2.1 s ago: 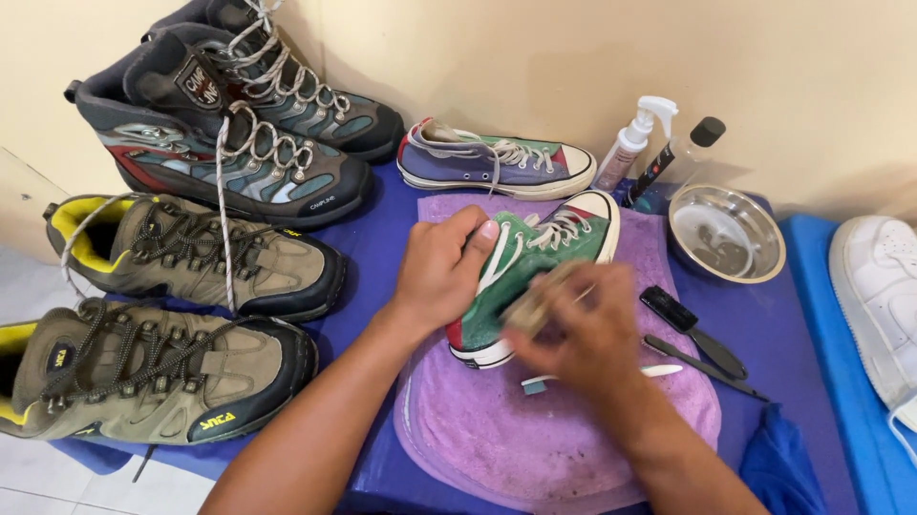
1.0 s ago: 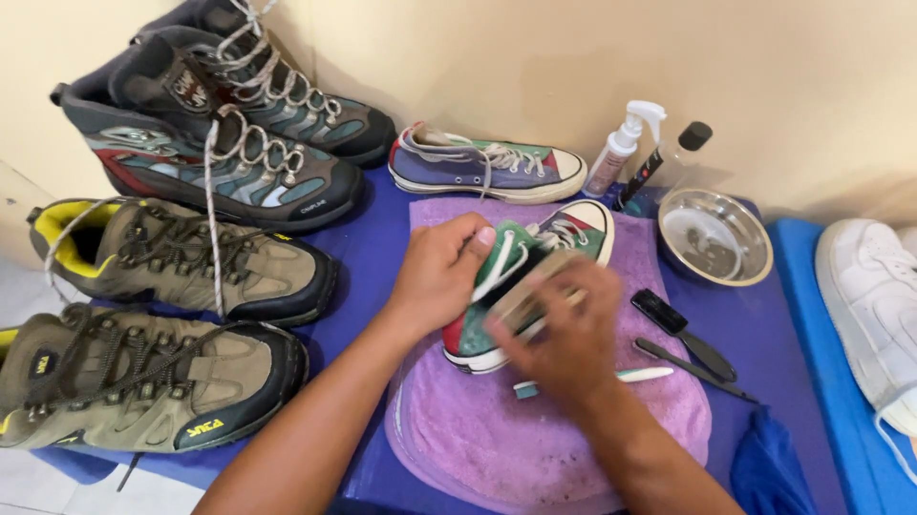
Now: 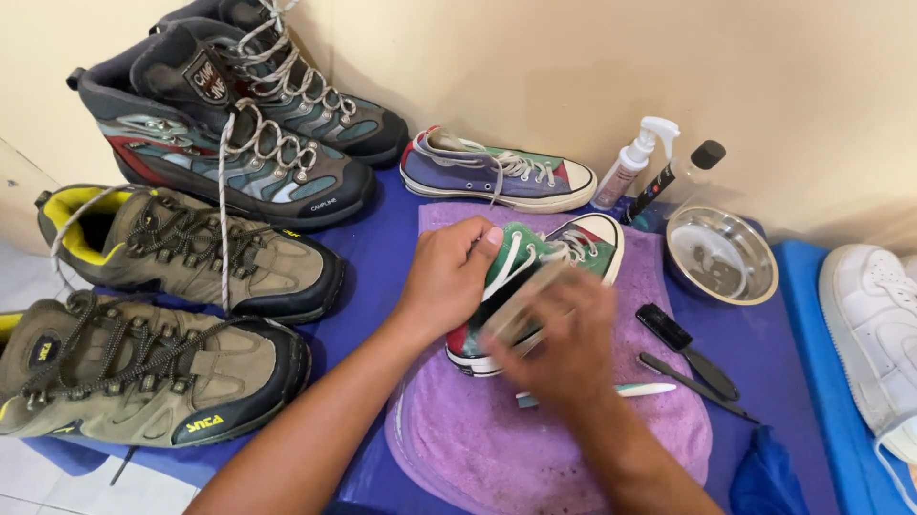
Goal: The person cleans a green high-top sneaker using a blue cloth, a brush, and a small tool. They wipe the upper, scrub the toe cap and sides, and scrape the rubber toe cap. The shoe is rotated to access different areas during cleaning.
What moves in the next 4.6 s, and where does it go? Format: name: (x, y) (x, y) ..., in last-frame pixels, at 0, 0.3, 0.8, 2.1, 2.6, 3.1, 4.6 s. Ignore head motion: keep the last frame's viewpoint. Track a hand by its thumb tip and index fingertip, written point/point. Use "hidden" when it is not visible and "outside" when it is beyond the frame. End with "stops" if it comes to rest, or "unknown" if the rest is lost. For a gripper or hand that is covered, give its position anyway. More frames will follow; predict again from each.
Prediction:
wooden shoe brush with black bristles: (521, 303) (539, 294) (514, 305) (490, 334) (528, 300) (495, 333) (720, 266)
left hand: (498, 225)/(478, 262) (491, 231)/(497, 253) stops
right hand: (472, 350)/(514, 305) (481, 334)/(527, 293) (469, 341)/(502, 303) (457, 367)/(483, 329) (481, 340)/(514, 302) (465, 361)/(491, 321) (690, 256)/(723, 248)

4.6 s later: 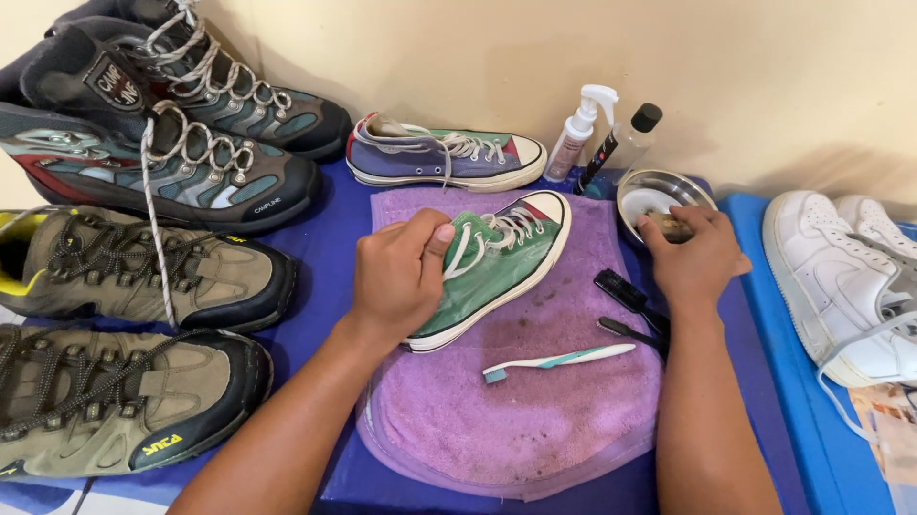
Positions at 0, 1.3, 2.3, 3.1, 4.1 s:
green high-top sneaker: (487, 269) (486, 266) (501, 261) (505, 279) (507, 286)
wooden shoe brush with black bristles: (671, 227) (701, 226) (699, 223) (692, 228) (491, 274)
left hand: (444, 227)/(446, 238) (484, 207)/(464, 222) (463, 204)/(467, 213) (480, 238)/(465, 262) (476, 248)/(482, 266)
right hand: (642, 221)/(672, 210) (720, 210)/(720, 204) (715, 209)/(722, 204) (714, 211)/(719, 204) (443, 308)/(488, 253)

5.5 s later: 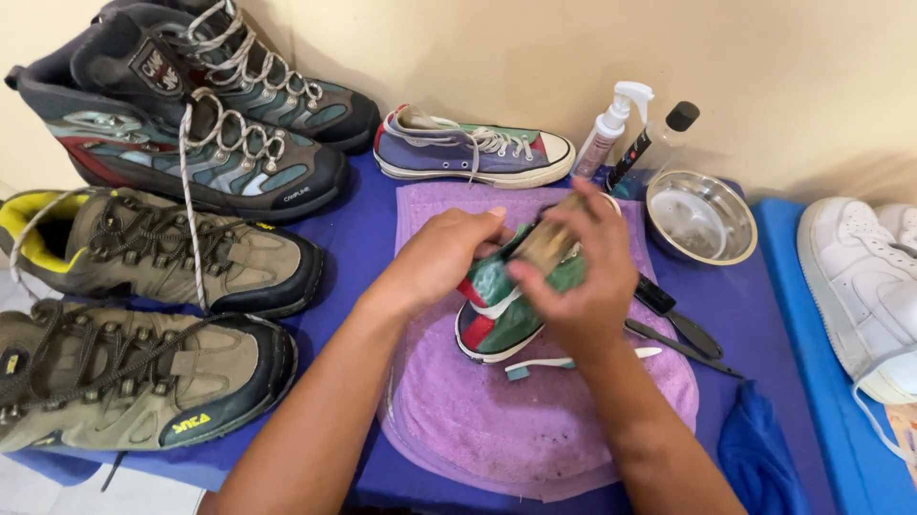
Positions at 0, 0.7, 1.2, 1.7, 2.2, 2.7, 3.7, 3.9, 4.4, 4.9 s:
green high-top sneaker: (513, 293) (512, 266) (537, 271) (528, 259) (540, 247) (529, 250) stops
wooden shoe brush with black bristles: (545, 243) (512, 281) (631, 259) (522, 317) (514, 306) (515, 311) (531, 299) (502, 328) (488, 331) (512, 322)
left hand: (508, 219)/(520, 246) (509, 220)/(518, 242) (505, 255)/(502, 269) (503, 251)/(508, 270) (504, 259)/(502, 278) (502, 248)/(501, 266) (497, 241)/(492, 265) (495, 240)/(490, 263) (480, 227)/(481, 248) (480, 226)/(482, 246)
right hand: (493, 280)/(538, 221) (480, 299)/(524, 239) (627, 313)/(651, 235) (487, 344)/(525, 281) (491, 342)/(541, 278) (487, 328)/(533, 274) (487, 326)/(528, 278) (463, 356)/(499, 308) (454, 357)/(494, 306) (488, 327)/(517, 287)

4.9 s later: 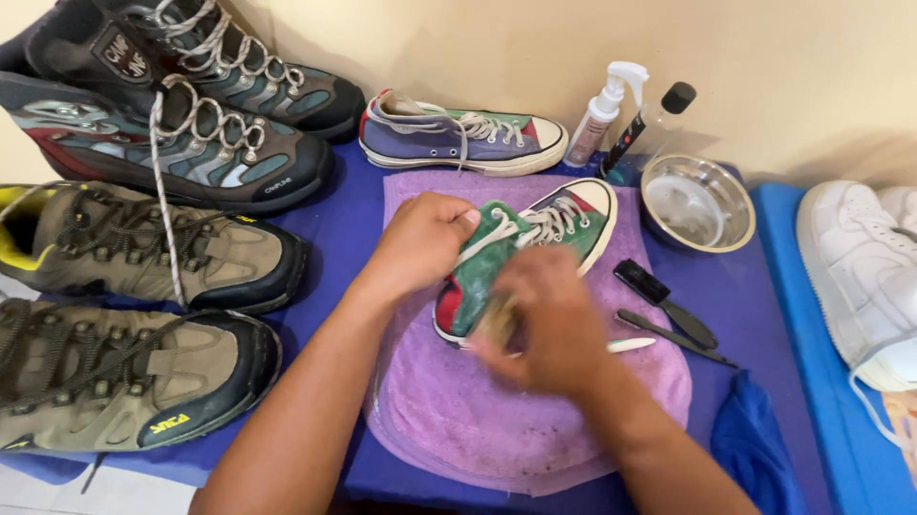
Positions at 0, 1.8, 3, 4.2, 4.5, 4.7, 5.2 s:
green high-top sneaker: (521, 246) (517, 258) (512, 265) (510, 254) (501, 266) (510, 263) (515, 249)
wooden shoe brush with black bristles: (500, 318) (734, 295) stops
blue cloth: (751, 443) (751, 443) (562, 376) (555, 399) (549, 392) (542, 389) (569, 373)
left hand: (468, 219)/(470, 240) (461, 213)/(465, 220) (465, 222)/(474, 230) (464, 219)/(480, 220) (477, 222)/(490, 232) (480, 217)/(486, 235) (481, 216)/(482, 239)
right hand: (475, 323)/(505, 281) (814, 370)/(849, 419) (587, 259)/(584, 233) (531, 301)/(515, 274) (519, 286)/(524, 231) (535, 293)/(544, 246) (504, 315)/(497, 276)

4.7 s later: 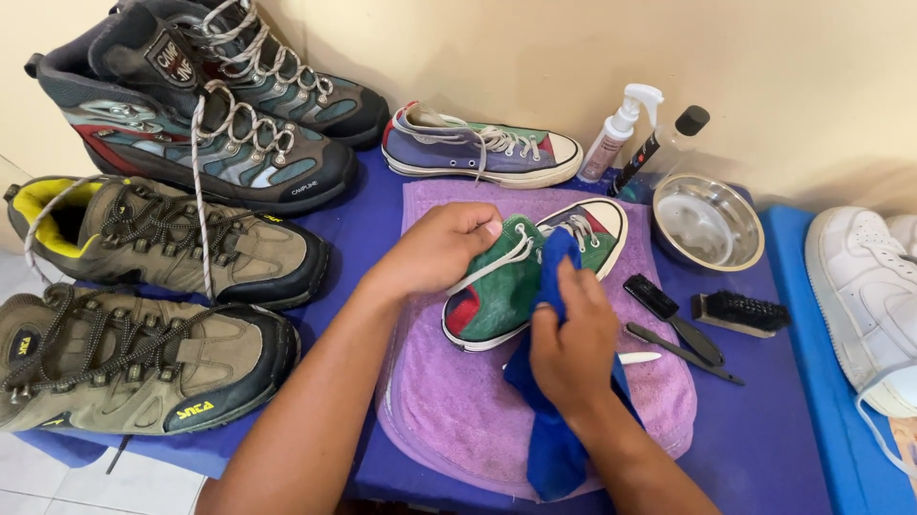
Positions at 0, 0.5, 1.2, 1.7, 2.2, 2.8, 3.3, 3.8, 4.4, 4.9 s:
green high-top sneaker: (521, 272) (528, 259) (533, 269) (535, 267) (520, 266) (522, 275) (537, 259) (548, 260) (524, 270) (544, 259)
blue cloth: (552, 393) (576, 379) (575, 389) (552, 393) (543, 385) (553, 364) (563, 364) (559, 366) (535, 366) (564, 362)
left hand: (495, 226)/(500, 244) (496, 225)/(496, 247) (496, 223)/(473, 245) (522, 235)/(506, 255) (507, 230)/(510, 242) (499, 218)/(521, 228) (494, 235)/(517, 225) (517, 241)/(526, 244) (497, 235)/(515, 234) (495, 228)/(512, 231)
right hand: (546, 302)/(557, 257) (515, 322)/(509, 283) (518, 341)/(487, 313) (512, 340)/(472, 321) (549, 312)/(510, 302) (590, 326)/(586, 291) (506, 308)/(481, 283) (498, 315)/(469, 295) (558, 318)/(555, 281) (499, 317)/(471, 281)

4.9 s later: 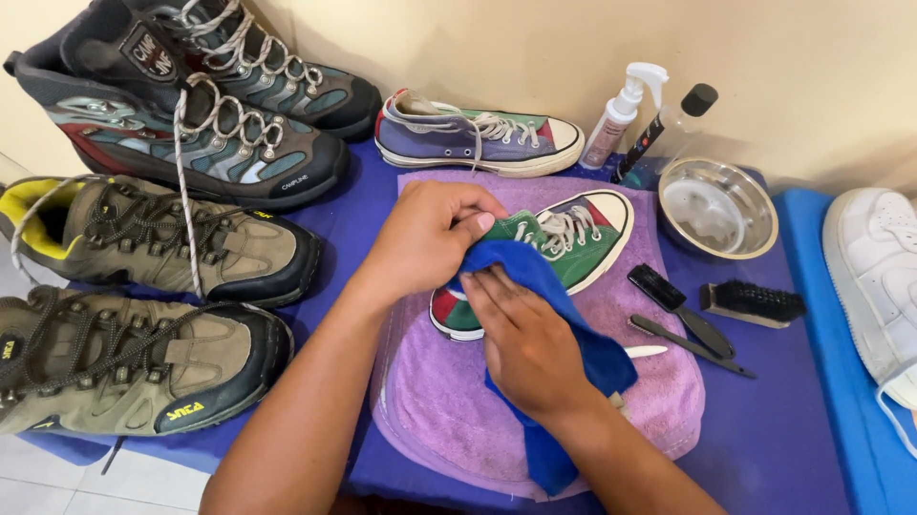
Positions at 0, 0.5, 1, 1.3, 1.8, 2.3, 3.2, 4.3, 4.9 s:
green high-top sneaker: (537, 250) (529, 270) (533, 269) (524, 269) (519, 271) (529, 271) (645, 190) (556, 225) (536, 218)
blue cloth: (559, 358) (648, 364) (827, 481) (675, 445) hidden hidden hidden hidden hidden
left hand: (486, 220)/(503, 222) (517, 234)/(510, 223) (523, 256)/(508, 229) (499, 205)/(482, 204) (497, 250)/(481, 202) (510, 234)/(533, 233) (561, 274)/(525, 157) (493, 196)/(547, 204) (477, 193)/(527, 199)
right hand: (492, 312)/(461, 276) (767, 345)/(787, 299) (795, 460)/(778, 388) (644, 391)/(658, 347) (582, 236)/(555, 189) (542, 281)/(537, 215) (681, 198)/(705, 177) (644, 215)/(631, 193) (585, 235)/(597, 225)

